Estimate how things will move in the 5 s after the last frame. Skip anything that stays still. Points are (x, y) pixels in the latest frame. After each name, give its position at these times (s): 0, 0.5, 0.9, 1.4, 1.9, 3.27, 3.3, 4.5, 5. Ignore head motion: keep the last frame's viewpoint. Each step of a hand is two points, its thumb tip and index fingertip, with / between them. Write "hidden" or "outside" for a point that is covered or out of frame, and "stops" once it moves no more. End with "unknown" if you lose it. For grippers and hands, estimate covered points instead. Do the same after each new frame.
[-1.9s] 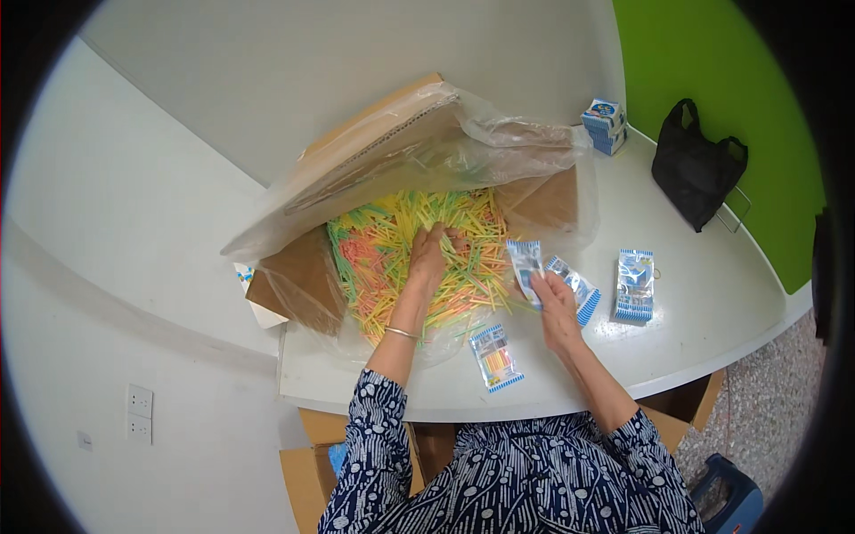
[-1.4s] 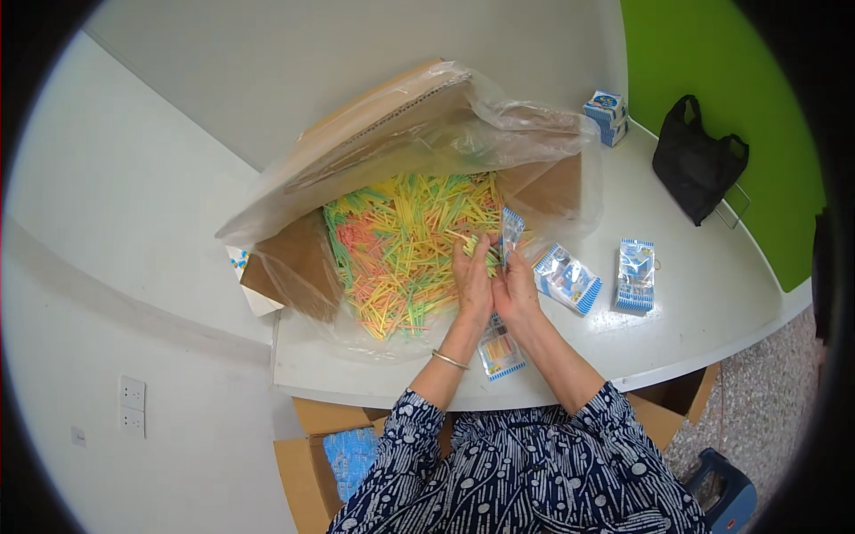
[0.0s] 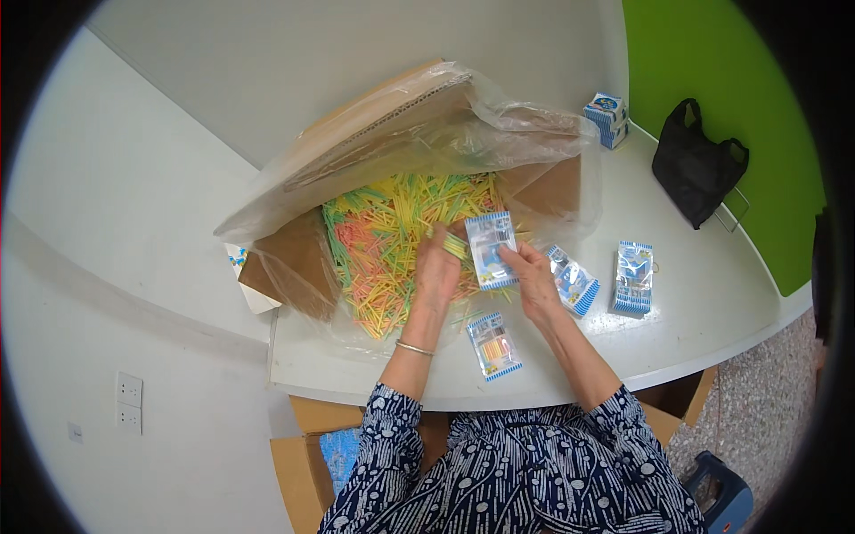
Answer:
blue and silver plastic pouch: (492, 250) (504, 288) (511, 292) (506, 295) (500, 324) (491, 342) stops
blue and silver plastic pouch: (569, 279) (569, 279) (569, 279) (569, 279) (569, 279) (523, 312) (523, 311) (509, 287) (502, 274)
bunch of yellow and green sticks: (452, 244) (465, 243) (487, 251) (511, 300) (501, 329) (490, 342) stops
left hand: (439, 221)/(449, 220) (457, 217)/(474, 222) (494, 255)/(506, 250) (506, 285)/(503, 263) (500, 311)/(500, 295) (508, 294)/(508, 288) (509, 295)/(509, 289) (382, 216)/(377, 212) (408, 219)/(403, 219)
right hand: (502, 249)/(496, 246) (515, 286)/(508, 289) (517, 288)/(508, 287) (505, 311)/(509, 316) (514, 316)/(517, 313) (528, 303)/(530, 304) (528, 304)/(529, 304) (520, 289)/(523, 297) (512, 274)/(514, 292)

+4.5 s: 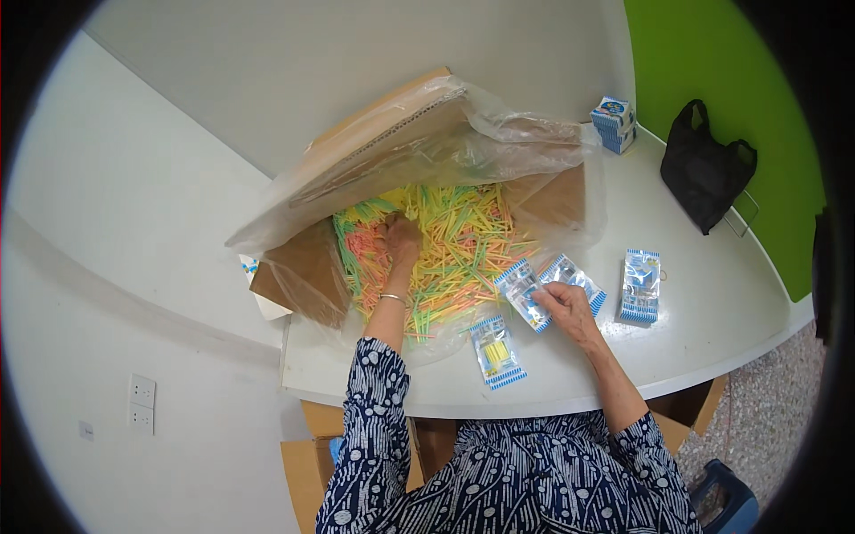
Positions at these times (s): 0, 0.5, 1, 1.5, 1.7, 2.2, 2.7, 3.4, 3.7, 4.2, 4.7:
blue and silver plastic pouch: (525, 295) (518, 282) (515, 289) (516, 300) (522, 303) (522, 308) (524, 317) (520, 325) (522, 320) (521, 325) (527, 319)
bunch of yellow and green sticks: hidden (425, 218) (455, 247) (461, 241) (472, 247) (477, 255) (484, 262) (481, 269) stops
left hand: (408, 221)/(404, 217) (432, 225)/(428, 225) (465, 239)/(467, 240) (463, 223)/(474, 226) (473, 228)/(486, 233) (477, 236)/(490, 241) (486, 250)/(503, 254) (480, 259)/(497, 259) stops
right hand: (535, 297)/(539, 306) (528, 283)/(530, 301) (525, 290)/(524, 299) (527, 302)/(524, 310) (531, 304)/(526, 312) (532, 311)/(528, 318) (528, 316)/(523, 322) (523, 313)/(526, 319) (526, 316)/(528, 322) (524, 317)/(525, 319) (529, 311)/(529, 320)

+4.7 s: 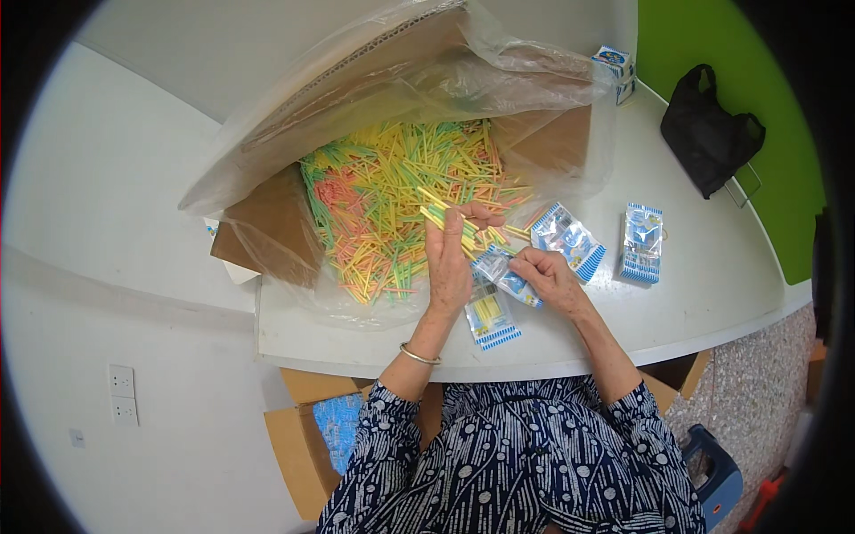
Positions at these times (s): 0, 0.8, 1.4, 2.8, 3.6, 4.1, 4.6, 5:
blue and silver plastic pouch: (509, 275) (510, 274) (505, 261) (496, 300) (486, 311) stops
blue and silver plastic pouch: (568, 239) (568, 239) (568, 239) (568, 239) (538, 249) (533, 275) (558, 234) (554, 238)
bunch of yellow and green sticks: (453, 223) (464, 233) (478, 234) (498, 304) (481, 312) stops
left hand: (456, 210)/(470, 210) (476, 234)/(490, 227) (473, 230)/(484, 214) (499, 290)/(493, 265) (528, 243)/(520, 233) (517, 249)/(513, 243) (459, 206)/(457, 182) (474, 211)/(459, 184)
right hand: (511, 267)/(511, 276) (516, 264)/(513, 275) (509, 248)/(506, 256) (498, 311)/(513, 315) (545, 257)/(547, 228) (535, 264)/(540, 271) (568, 232)/(566, 243) (564, 234)/(563, 246)

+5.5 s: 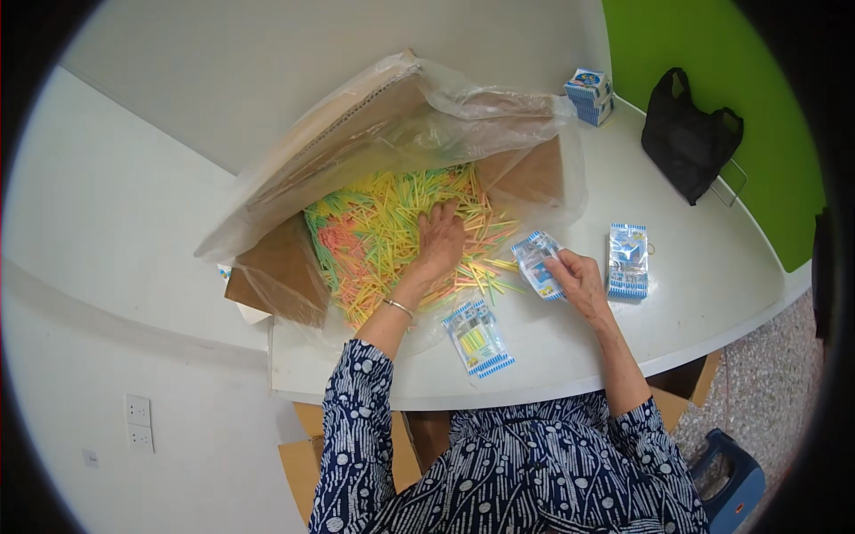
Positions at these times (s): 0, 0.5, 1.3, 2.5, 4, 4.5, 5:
blue and silver plastic pouch: (541, 264) (532, 238) (452, 211) (499, 274) (497, 297) stops
bunch of pink, orange and yellow sticks: hidden (452, 200) (473, 269) (445, 218) (455, 248) (448, 260) (451, 265)
left hand: (462, 234)/(454, 221) (456, 214)/(455, 224) (486, 239)/(493, 243) (443, 196)/(465, 207) (459, 232)/(470, 232) (447, 240)/(460, 239) (458, 250)/(461, 238)
right hand: (549, 261)/(551, 273) (540, 236)/(533, 245) (459, 204)/(454, 210) (508, 270)/(501, 275) (502, 292)/(499, 297) (502, 293)/(506, 299) (499, 300)/(501, 303)

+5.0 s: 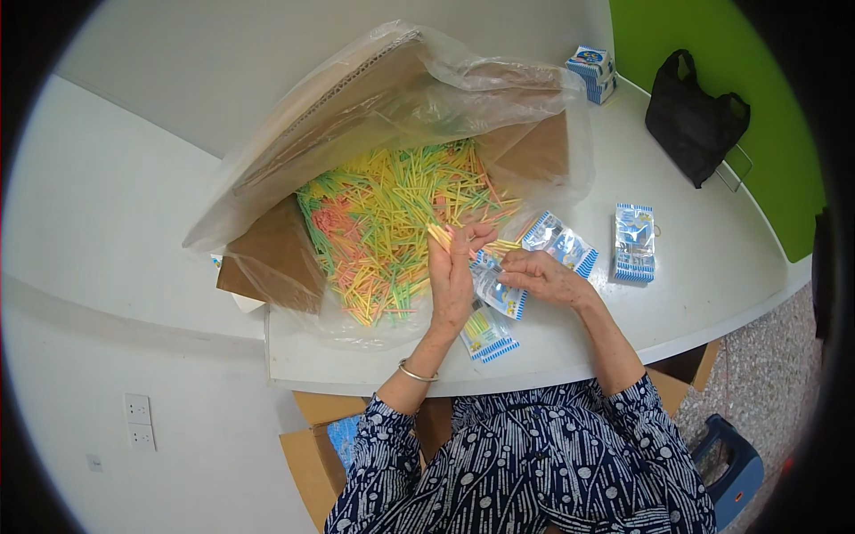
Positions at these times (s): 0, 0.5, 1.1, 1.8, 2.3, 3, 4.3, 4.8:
blue and silver plastic pouch: (497, 284) (501, 282) (497, 285) (497, 267) (495, 274) (473, 321) (455, 331) (455, 331)
blue and silver plastic pouch: (561, 244) (561, 244) (561, 244) (561, 244) (561, 244) (553, 245) (523, 283) (535, 243)
bunch of pink, orange and yellow sticks: (452, 246) (445, 246) (445, 245) (500, 276) (499, 278) (473, 326) hidden (457, 333)
left hand: (459, 230)/(462, 217) (444, 225)/(462, 225) (442, 226)/(465, 229) (463, 236)/(471, 224) (498, 260)/(491, 237) (484, 303)/(472, 276) (503, 262)/(502, 255) (442, 249)/(428, 223)
right hand: (502, 282)/(504, 284) (505, 274)/(506, 274) (504, 283)/(512, 294) (503, 265)/(497, 265) (497, 289)/(501, 289) (563, 248)/(570, 237) (526, 271)/(533, 275) (544, 240)/(549, 254)

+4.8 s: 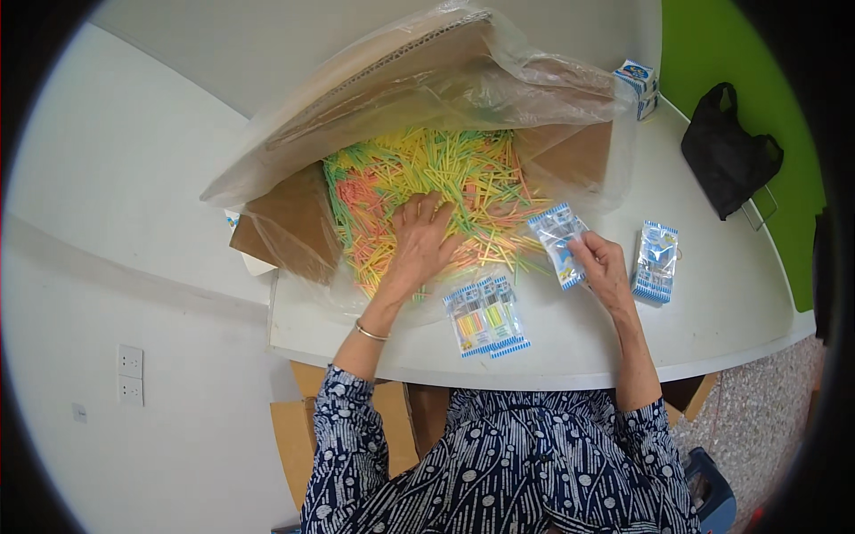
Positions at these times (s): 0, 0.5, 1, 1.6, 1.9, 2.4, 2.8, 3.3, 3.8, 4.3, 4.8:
blue and silver plastic pouch: (561, 246) (554, 249) (553, 249) (538, 229) (527, 241) (529, 253) (525, 263) (525, 270) stops
bunch of orange and yellow sticks: hidden hidden hidden (446, 179) (456, 192) (463, 192) (469, 202) (480, 208) (485, 217) (483, 219) (479, 221)
left hand: (467, 238)/(457, 209) (471, 245)/(464, 211) (471, 226)/(467, 203) (458, 179)/(466, 186) (457, 178)/(468, 182) (460, 174)/(471, 183) (470, 182)/(484, 192) (490, 193)/(508, 206) (496, 202)/(513, 208) (498, 216)/(515, 220) (489, 213)/(512, 218)
right hand: (571, 244)/(573, 259) (567, 248)/(572, 264) (564, 248)/(569, 263) (550, 229)/(547, 240) (539, 240)/(538, 250) (537, 255)/(534, 265) (537, 262)/(531, 268) (535, 268)/(528, 275) (533, 272)/(526, 280) stops

